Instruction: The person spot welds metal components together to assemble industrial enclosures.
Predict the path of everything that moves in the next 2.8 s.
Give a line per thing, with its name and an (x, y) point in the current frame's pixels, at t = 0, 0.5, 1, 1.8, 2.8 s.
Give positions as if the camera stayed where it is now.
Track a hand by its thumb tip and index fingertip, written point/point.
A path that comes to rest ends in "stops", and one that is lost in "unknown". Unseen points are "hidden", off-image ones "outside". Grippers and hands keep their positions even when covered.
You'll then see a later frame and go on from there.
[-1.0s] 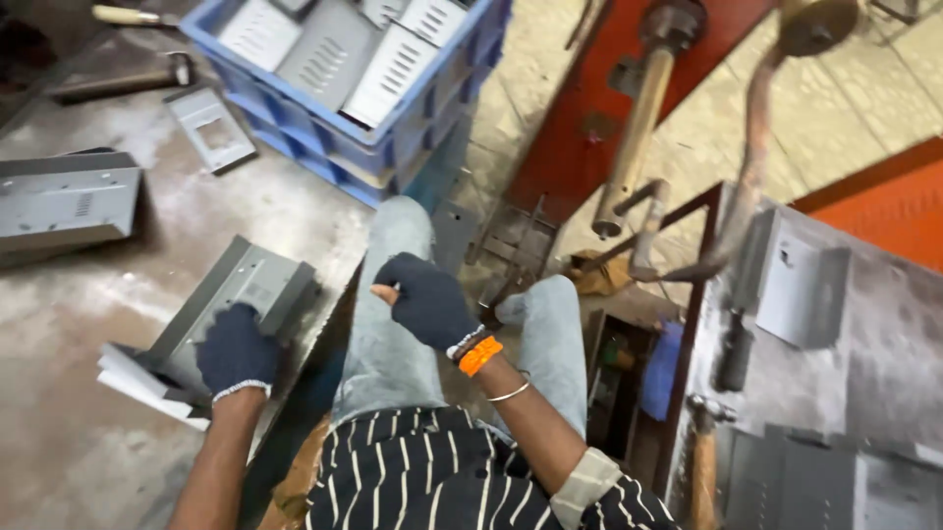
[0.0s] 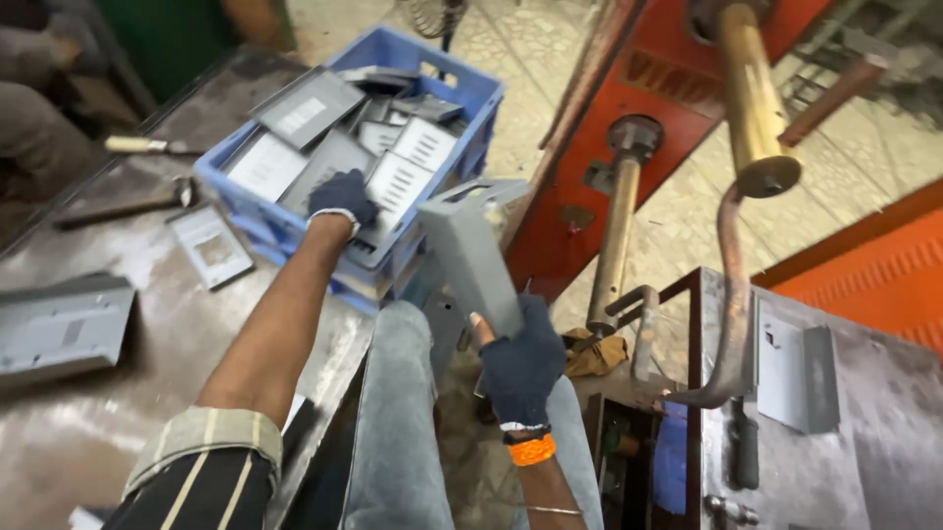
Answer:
large gray metal enclosure panel: (471, 258) (478, 242) (776, 326) (703, 377) (704, 396)
small louvered metal plate: (327, 172) (347, 141) (405, 212) (494, 321) (576, 382)
left hand: (368, 203)/(359, 186) (317, 144)/(314, 135) unknown
right hand: (474, 312)/(511, 300) (479, 314)/(517, 303) (752, 420)/(797, 416) (730, 432)/(711, 394) (679, 447)/(683, 417)

